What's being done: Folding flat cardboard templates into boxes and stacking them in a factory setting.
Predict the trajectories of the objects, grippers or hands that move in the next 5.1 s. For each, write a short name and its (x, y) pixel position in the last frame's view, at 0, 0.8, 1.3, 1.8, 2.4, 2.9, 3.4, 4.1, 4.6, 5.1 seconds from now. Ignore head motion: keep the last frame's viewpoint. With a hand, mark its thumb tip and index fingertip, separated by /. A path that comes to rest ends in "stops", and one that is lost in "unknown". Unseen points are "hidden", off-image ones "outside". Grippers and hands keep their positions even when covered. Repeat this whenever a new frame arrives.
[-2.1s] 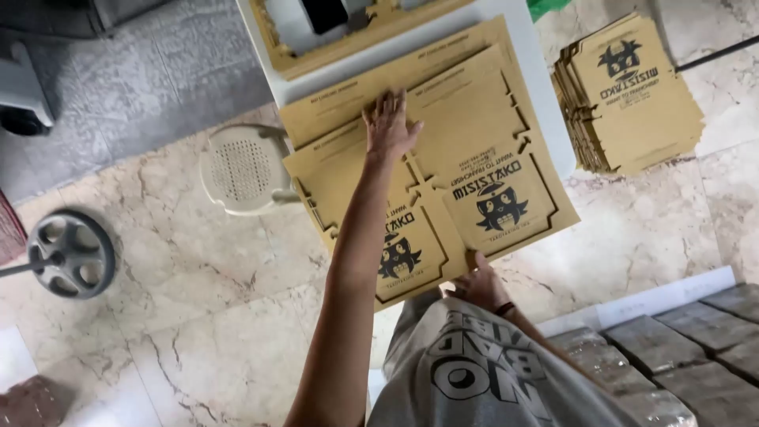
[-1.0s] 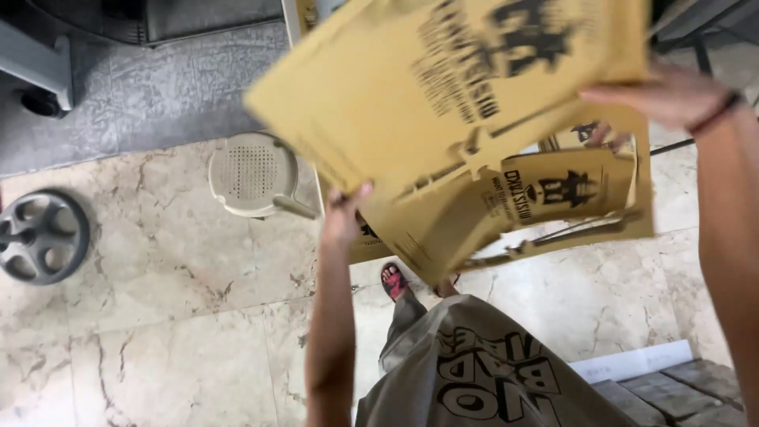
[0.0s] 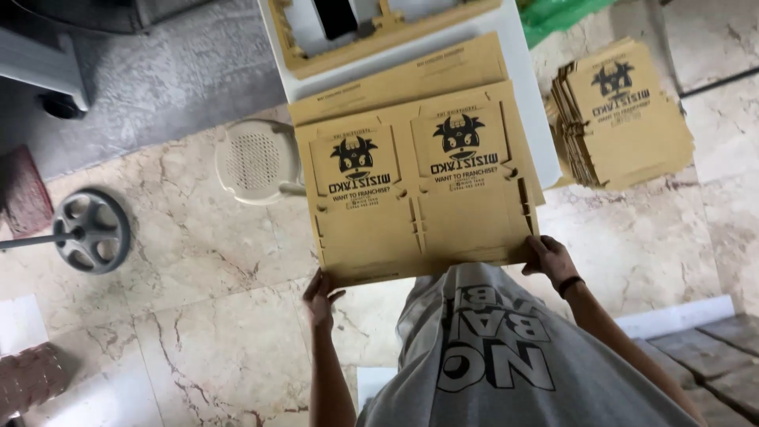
die-cut printed cardboard sheets: (415, 184) (414, 170) (415, 171) (420, 168) (410, 177) (416, 173) (415, 167) (416, 177) (414, 182) (418, 176)
left hand: (327, 275)/(320, 268) (500, 206)/(478, 171) (536, 214)/(507, 163) (518, 210)/(508, 165) (502, 211)/(518, 178) (529, 227)/(520, 171) (523, 216)/(525, 174) (445, 218)/(501, 215) (452, 225)/(492, 229) (445, 213)/(493, 230)
right hand: (528, 235)/(530, 237) (529, 222)/(531, 217) (538, 224)/(534, 230) (540, 219)/(540, 220) (532, 221)/(537, 226) (532, 217)/(546, 239) (524, 232)/(549, 245) (485, 240)/(477, 253) (477, 239)/(470, 254) (484, 238)/(472, 256)

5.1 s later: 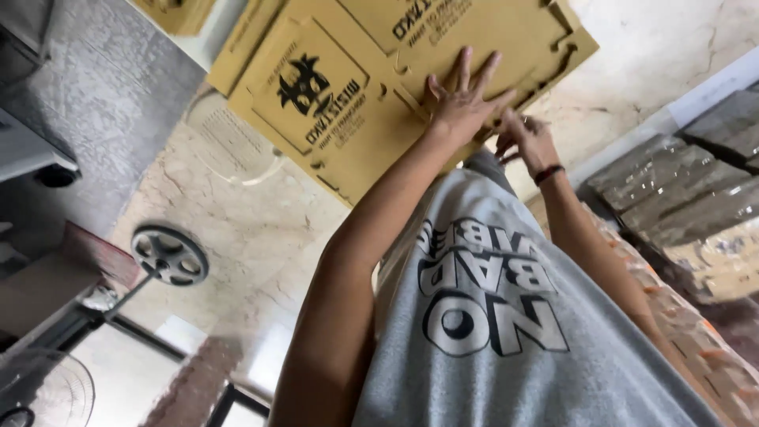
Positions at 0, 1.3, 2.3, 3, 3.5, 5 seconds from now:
left hand: (446, 104)/(516, 89) (456, 103)/(511, 74) (468, 111)/(517, 70) (460, 102)/(515, 63) (430, 62)/(466, 6) (528, 96)/(510, 113)
right hand: (507, 110)/(501, 136) (471, 132)/(473, 144) (478, 133)/(483, 147) (476, 126)/(468, 140) (476, 136)/(476, 143) (650, 19)/(657, 10)

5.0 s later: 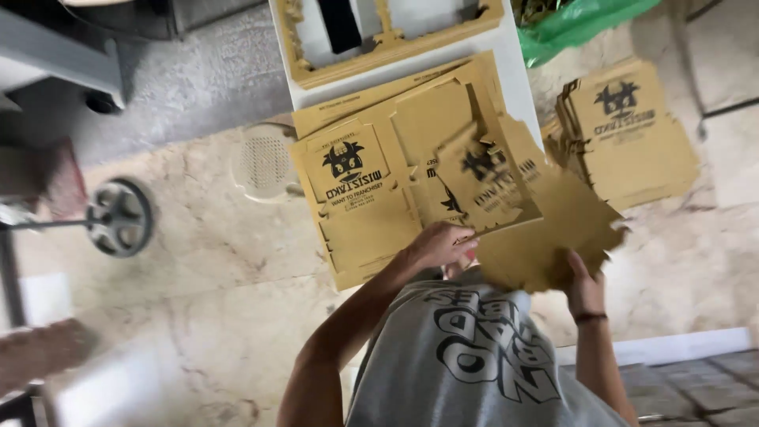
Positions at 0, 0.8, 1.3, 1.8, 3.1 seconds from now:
bunch of cardboard box templates: (528, 208) (446, 178) (384, 196) (389, 198) (632, 140)
left hand: (478, 244)/(463, 250) (340, 159)/(322, 110) (307, 203)/(302, 191) (306, 199)/(301, 185) (608, 72)/(580, 49)
right hand: (564, 246)/(572, 246) (518, 220)/(527, 216) (450, 202)/(456, 188) (462, 199)/(459, 180) (691, 179)/(697, 198)

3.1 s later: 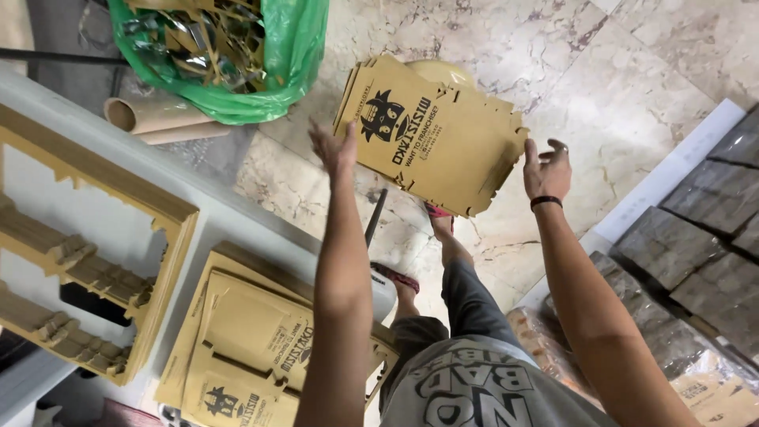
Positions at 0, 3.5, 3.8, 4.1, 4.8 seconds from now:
die-cut printed cardboard sheets: (279, 377) (302, 340) (287, 374) (310, 343) (306, 349)
left hand: (352, 118)/(308, 116) outside outside (342, 404)/(290, 401) (344, 403)/(289, 399)

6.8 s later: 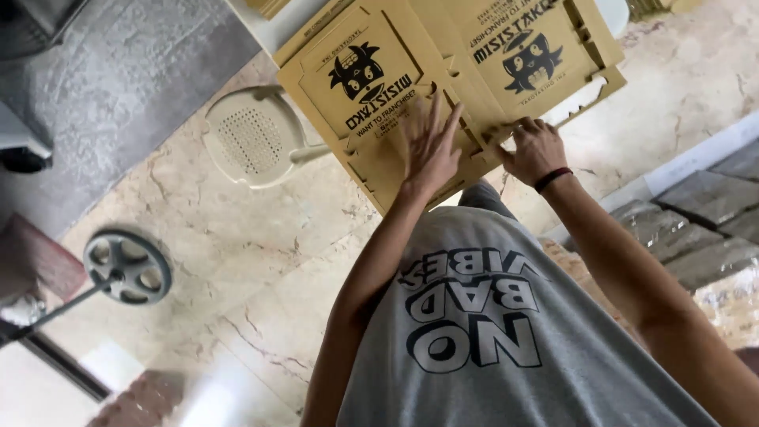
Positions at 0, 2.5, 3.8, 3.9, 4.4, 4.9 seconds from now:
die-cut printed cardboard sheets: (445, 77) (416, 79) (449, 68) (453, 66) (452, 70) (443, 79)
left hand: (459, 147)/(463, 104) (411, 169)/(418, 153) (447, 163)/(453, 120) (455, 165)/(461, 118) (462, 161)/(473, 115) (419, 172)/(464, 158)
right hand: (497, 144)/(510, 133) (468, 137)/(462, 131) (465, 159)/(483, 189) (474, 155)/(483, 176) (489, 156)/(501, 176) (437, 195)/(441, 214)

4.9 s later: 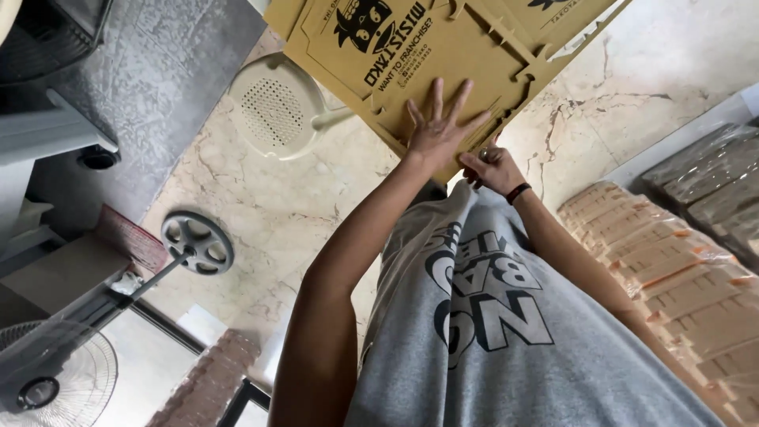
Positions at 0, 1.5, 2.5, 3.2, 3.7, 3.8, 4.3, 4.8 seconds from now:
die-cut printed cardboard sheets: (457, 18) (449, 16) (463, 5) outside outside outside outside outside
left hand: (439, 132)/(490, 109) (449, 136)/(501, 96) (461, 143)/(497, 98) (464, 145)/(499, 97) (464, 147)/(497, 99) (466, 146)/(500, 98) (467, 145)/(491, 98) (422, 152)/(393, 132)
right hand: (460, 155)/(466, 176) (480, 153)/(463, 172) (476, 148)/(474, 175) (480, 146)/(467, 158) (476, 146)/(463, 161) (475, 147)/(462, 162) (474, 155)/(459, 178) (597, 127)/(607, 110)

